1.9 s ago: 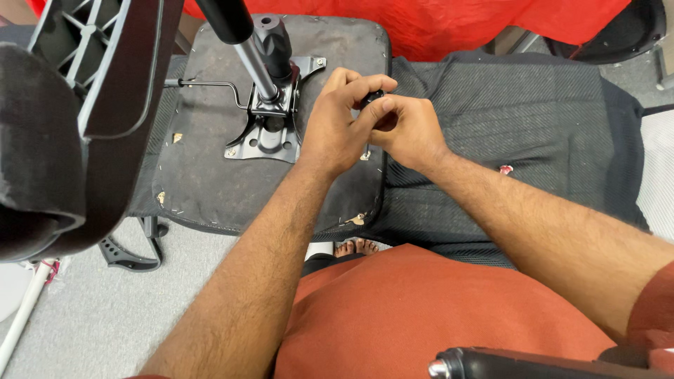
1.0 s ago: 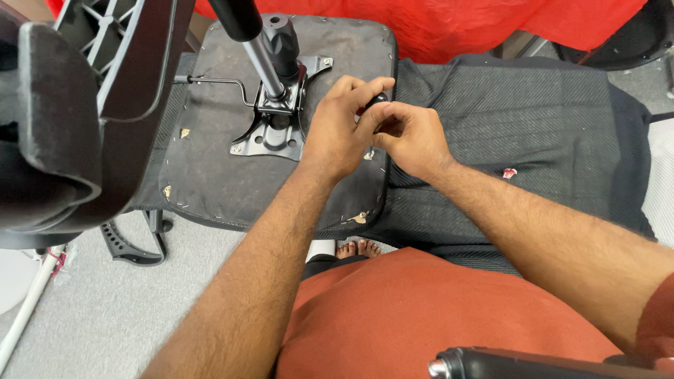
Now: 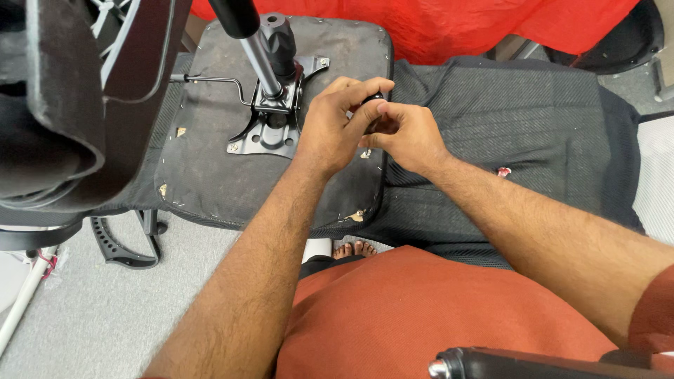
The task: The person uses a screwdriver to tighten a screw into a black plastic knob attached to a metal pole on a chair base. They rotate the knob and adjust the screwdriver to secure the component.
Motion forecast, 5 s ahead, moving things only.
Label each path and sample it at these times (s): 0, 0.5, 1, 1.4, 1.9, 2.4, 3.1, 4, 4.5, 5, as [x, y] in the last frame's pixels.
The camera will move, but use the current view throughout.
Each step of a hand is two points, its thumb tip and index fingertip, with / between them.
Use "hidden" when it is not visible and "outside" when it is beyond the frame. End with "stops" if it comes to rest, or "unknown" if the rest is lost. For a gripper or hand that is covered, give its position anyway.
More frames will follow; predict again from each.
black-handled screwdriver: [374, 108] [371, 114] [369, 117] [374, 114] [386, 124] [362, 109] [363, 112] [367, 110] [373, 109] [378, 114]
small silver screw: [365, 153] [365, 153] [365, 153] [365, 153] [365, 153] [365, 153] [365, 153] [365, 153] [365, 153] [369, 130]
left hand: [383, 106]/[388, 88] [365, 99]/[379, 83] [376, 108]/[379, 79] [357, 130]/[356, 79] [376, 144]/[369, 131] [367, 132]/[360, 108] [374, 136]/[369, 104] [379, 134]/[372, 108] [383, 129]/[377, 107] [387, 138]/[375, 118]
right hand: [363, 142]/[369, 128] [371, 135]/[366, 123] [365, 145]/[370, 118] [369, 136]/[370, 120] [353, 156]/[358, 109] [359, 118]/[355, 82] [365, 106]/[348, 84] [360, 116]/[353, 91] [364, 124]/[363, 81] [355, 133]/[385, 101]

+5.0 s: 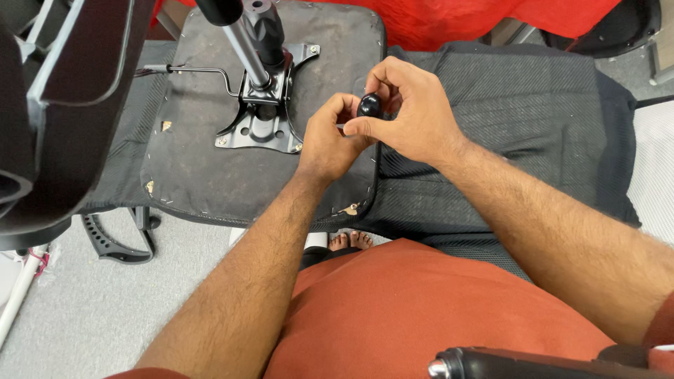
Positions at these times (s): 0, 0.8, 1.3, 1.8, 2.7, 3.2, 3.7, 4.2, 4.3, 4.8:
black-handled screwdriver: [369, 109] [381, 57] [376, 57] [372, 53] [369, 54] [376, 48] [371, 58] [358, 65] [359, 65] [369, 67]
black star-shaped chair base with casters: [68, 61] [68, 61] [68, 61] [68, 61] [68, 61] [68, 61] [68, 61] [27, 2] [13, 0] [36, 19]
small silver screw: [361, 132] [364, 94] [364, 94] [367, 95] [375, 95] stops
left hand: [379, 134]/[366, 114] [348, 114]/[344, 63] [359, 105]/[357, 56] [364, 100]/[360, 39] [378, 63]/[379, 37] [389, 71]/[381, 34] [352, 115]/[362, 88] outside outside [336, 132]/[331, 114]
right hand: [346, 130]/[375, 97] [376, 56]/[378, 29] [360, 54]/[383, 31] [379, 42]/[368, 18] [378, 47]/[362, 22] [367, 59]/[392, 37] [365, 61]/[372, 37] [355, 62]/[362, 43] [355, 64]/[363, 44] [363, 67]/[372, 37]

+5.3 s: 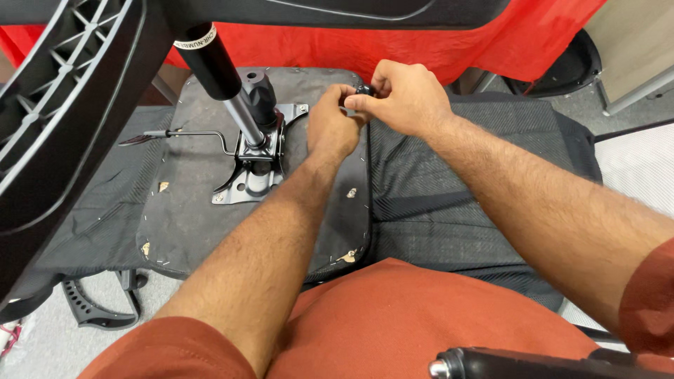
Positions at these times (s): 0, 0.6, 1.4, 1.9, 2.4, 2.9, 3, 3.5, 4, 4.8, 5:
left hand: [370, 116]/[354, 97] [375, 127]/[360, 98] [379, 123]/[364, 93] [370, 117]/[366, 97] [374, 126]/[364, 99] [373, 117]/[370, 95] [374, 115]/[372, 90] [382, 125]/[367, 102] [371, 121]/[366, 92] [370, 117]/[368, 93] [376, 122]/[370, 93]
right hand: [350, 106]/[383, 93] [348, 119]/[367, 95] [359, 111]/[370, 92] [364, 115]/[362, 79] [359, 112]/[372, 94] [365, 107]/[357, 86] [369, 104]/[357, 91] [361, 122]/[383, 101] [366, 112]/[361, 93] [369, 106]/[357, 90] [371, 109]/[367, 91]

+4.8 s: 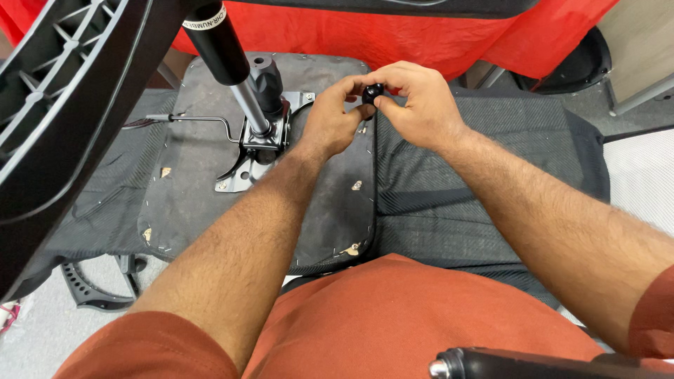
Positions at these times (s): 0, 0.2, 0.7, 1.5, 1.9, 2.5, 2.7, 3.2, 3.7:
black-handled screwdriver: [371, 98] [373, 98] [373, 98] [382, 101] [383, 102] [327, 168] [319, 175] stops
small silver screw: [363, 130] hidden hidden hidden hidden [367, 148] [350, 170] hidden hidden
left hand: [374, 110]/[372, 85] [380, 115]/[375, 84] [383, 115]/[370, 93] [378, 125]/[366, 80] [385, 127]/[376, 98] [336, 204]/[335, 167] [320, 222]/[320, 197] [325, 217]/[318, 168] [206, 152]/[267, 123]
right hand: [375, 98]/[363, 80] [376, 101]/[373, 83] [362, 114]/[387, 86] [364, 111]/[401, 97] [356, 114]/[411, 121] [371, 146]/[373, 156] [352, 169]/[358, 168] [337, 198]/[332, 138] [447, 100]/[372, 110]

